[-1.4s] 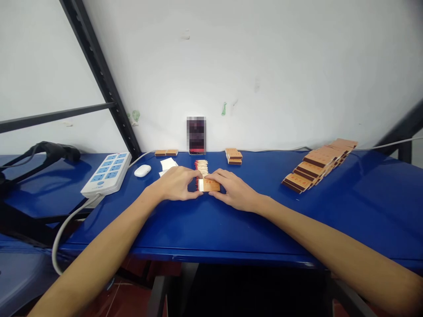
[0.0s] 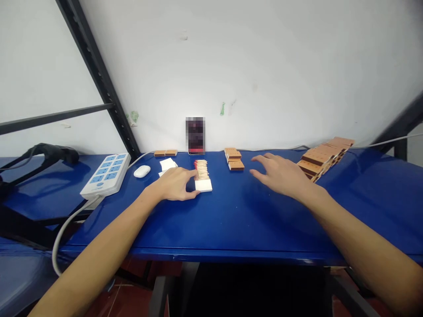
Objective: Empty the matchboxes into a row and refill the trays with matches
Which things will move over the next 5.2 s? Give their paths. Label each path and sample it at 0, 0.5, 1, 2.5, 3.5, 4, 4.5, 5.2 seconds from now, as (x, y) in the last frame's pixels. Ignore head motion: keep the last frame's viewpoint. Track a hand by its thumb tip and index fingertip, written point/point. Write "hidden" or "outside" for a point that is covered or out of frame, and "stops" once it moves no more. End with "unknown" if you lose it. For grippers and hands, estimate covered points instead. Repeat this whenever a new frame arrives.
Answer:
orange matchbox sleeve: (294, 182) (294, 182) (275, 202) (213, 183) (233, 175) (237, 161) stops
orange matchbox sleeve: (298, 176) (298, 176) (298, 176) (298, 176) hidden hidden hidden (270, 189)
white matchbox tray: (204, 185) (203, 182) (178, 173) hidden (165, 175) (165, 175) (165, 175) hidden
white matchbox tray: hidden hidden (264, 199) (201, 183) (204, 190) (204, 188) (204, 187) (179, 176)
left hand: (198, 191)/(195, 183) (199, 189)/(194, 180) (181, 179)/(170, 176) (202, 188)/(207, 179) (202, 198)/(208, 188) (201, 196)/(207, 187) (202, 196)/(206, 184) (182, 179)/(183, 166)
right hand: (253, 170)/(252, 162) (279, 206)/(268, 193) (269, 205)/(261, 191) (213, 190)/(209, 179) (234, 181)/(230, 173) (241, 164)/(237, 158) (281, 175)/(278, 169) (266, 193)/(261, 186)

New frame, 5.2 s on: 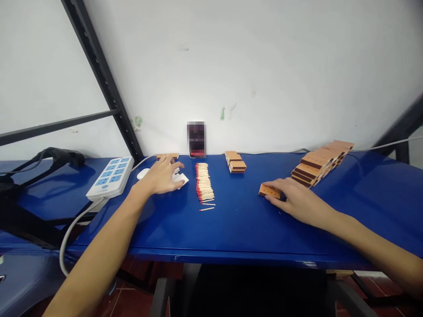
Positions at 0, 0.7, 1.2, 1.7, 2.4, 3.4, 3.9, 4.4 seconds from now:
orange matchbox sleeve: (270, 191) (221, 178) (224, 177) (227, 181) (216, 192) (237, 178) (239, 173) (240, 173)
white matchbox tray: (180, 179) (177, 179) (170, 179) (170, 179) hidden hidden hidden hidden
white matchbox tray: hidden hidden (215, 176) (219, 179) (207, 191) (206, 196) (206, 194) (205, 189)
left hand: (184, 181)/(184, 169) (186, 183)/(186, 170) (215, 208)/(220, 165) (209, 204)/(215, 176) (209, 198)/(206, 190) (200, 205)/(195, 196) (199, 202)/(194, 195) (197, 196)/(192, 191)
right hand: (266, 196)/(262, 189) (221, 183)/(215, 173) (224, 182)/(218, 168) (223, 185)/(219, 186) (215, 200)/(206, 188) (236, 184)/(232, 176) (236, 177)/(235, 172) (225, 194)/(232, 194)

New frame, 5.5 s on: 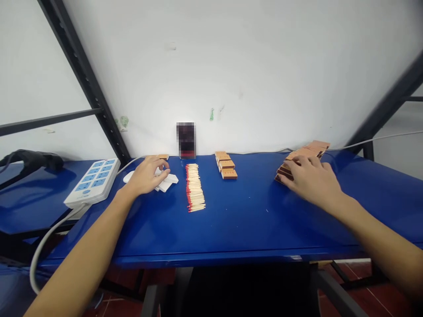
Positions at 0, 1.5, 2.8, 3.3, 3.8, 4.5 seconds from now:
orange matchbox sleeve: (288, 169) (197, 175) (198, 184) (217, 175) (229, 171) (230, 171)
white matchbox tray: hidden (189, 174) (190, 185) (195, 185) (195, 183) (157, 171)
left hand: (169, 171)/(168, 171) (191, 180)/(192, 168) (189, 190)/(186, 185) (188, 191)/(185, 186) (188, 188)/(185, 183) (161, 172)/(159, 167)
right hand: (280, 172)/(284, 165) (203, 170)/(195, 165) (204, 189)/(200, 183) (222, 179)/(217, 174) (234, 177)/(232, 172) (288, 168)/(291, 162)

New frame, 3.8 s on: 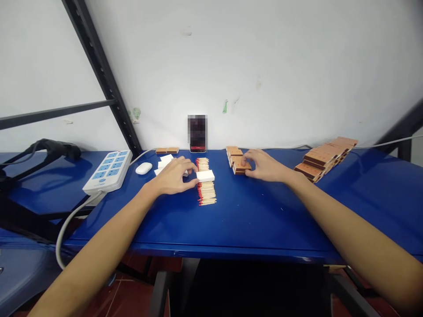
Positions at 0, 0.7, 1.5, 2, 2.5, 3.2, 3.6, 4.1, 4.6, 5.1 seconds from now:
orange matchbox sleeve: (318, 156) (316, 159) (231, 166) (205, 163) (211, 164) (215, 162) (216, 164) (217, 167) stops
white matchbox tray: (206, 176) (168, 163) hidden hidden hidden hidden hidden hidden hidden hidden
white matchbox tray: hidden hidden (222, 167) (199, 164) (201, 166) (203, 160) (203, 163) (203, 167) (206, 168) (206, 170)
left hand: (199, 181)/(196, 176) (172, 163)/(169, 158) (210, 172)/(211, 161) (209, 168)/(207, 162) (212, 170)/(211, 159) (195, 156)/(199, 156) (198, 162)/(197, 163) (197, 167)/(197, 167) (196, 177)/(193, 174) (195, 179)/(191, 181)
right hand: (246, 172)/(245, 167) (307, 165)/(311, 159) (239, 170)/(234, 165) (216, 167)/(211, 167) (214, 168)/(205, 166) (211, 163)/(214, 161) (212, 169)/(212, 166) (215, 171)/(214, 168) (220, 172)/(217, 168) (220, 174)/(219, 170)

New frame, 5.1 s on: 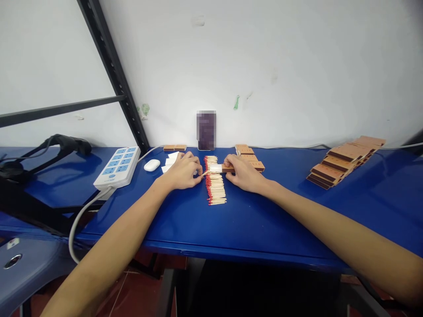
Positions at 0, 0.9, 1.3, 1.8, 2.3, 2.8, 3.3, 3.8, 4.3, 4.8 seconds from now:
orange matchbox sleeve: (228, 168) (225, 166) (227, 165) (232, 158) (258, 143) (233, 163) (248, 150) (251, 155) stops
white matchbox tray: (215, 168) (214, 167) (216, 165) (221, 154) (248, 135) (219, 162) (178, 150) hidden hidden hidden
left hand: (203, 177)/(199, 179) (198, 172)/(195, 175) (203, 168)/(201, 171) (208, 165)/(206, 165) (214, 165)/(212, 166) (222, 158)/(225, 156) (181, 152)/(178, 147) (196, 159)/(199, 154) (204, 173)/(204, 174) (206, 171)/(205, 173)
right hand: (230, 173)/(228, 169) (225, 171)/(215, 165) (228, 169)/(219, 164) (228, 161)/(223, 158) (252, 145)/(248, 139) (229, 167)/(217, 161) (251, 152)/(244, 145) (230, 167)/(218, 160) (223, 171)/(217, 169) (223, 172)/(218, 169)

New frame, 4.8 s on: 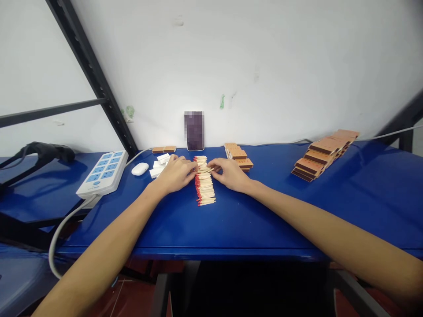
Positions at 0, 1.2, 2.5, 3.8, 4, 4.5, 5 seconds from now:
left hand: (195, 172)/(195, 174) (186, 170)/(193, 166) (194, 174)/(194, 173) (199, 171)/(202, 173) (200, 171)/(203, 172) (190, 165)/(197, 162) (193, 174)/(191, 174)
right hand: (212, 172)/(207, 170) (220, 169)/(211, 165) (213, 169)/(206, 165) (211, 166)/(200, 168) (210, 167)/(203, 170) (217, 164)/(207, 164) (215, 178)/(216, 179)

